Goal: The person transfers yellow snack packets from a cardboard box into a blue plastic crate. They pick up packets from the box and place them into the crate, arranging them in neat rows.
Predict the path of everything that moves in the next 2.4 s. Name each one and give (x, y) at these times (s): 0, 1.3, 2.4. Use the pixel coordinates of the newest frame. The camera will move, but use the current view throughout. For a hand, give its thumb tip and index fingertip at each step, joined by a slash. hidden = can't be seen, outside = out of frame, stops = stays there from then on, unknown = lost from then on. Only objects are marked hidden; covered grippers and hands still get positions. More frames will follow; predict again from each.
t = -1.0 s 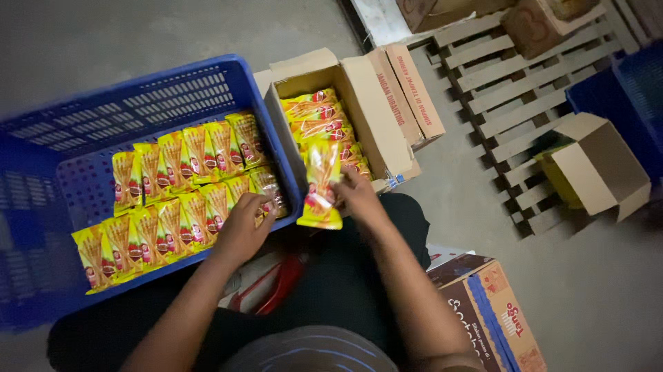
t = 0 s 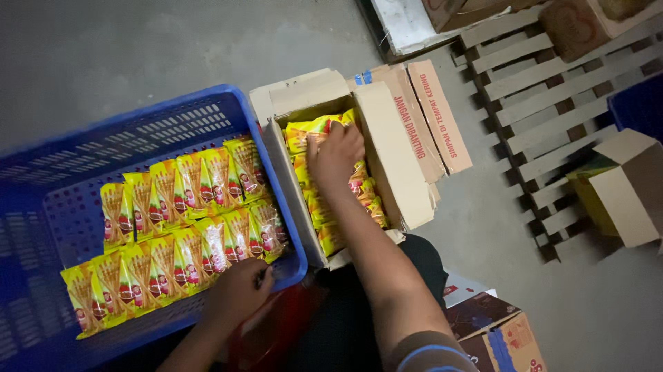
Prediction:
yellow snack packet: (319, 132) (311, 130) (303, 137)
right hand: (311, 136)/(334, 129) (285, 129)/(335, 112) (275, 182)/(292, 168)

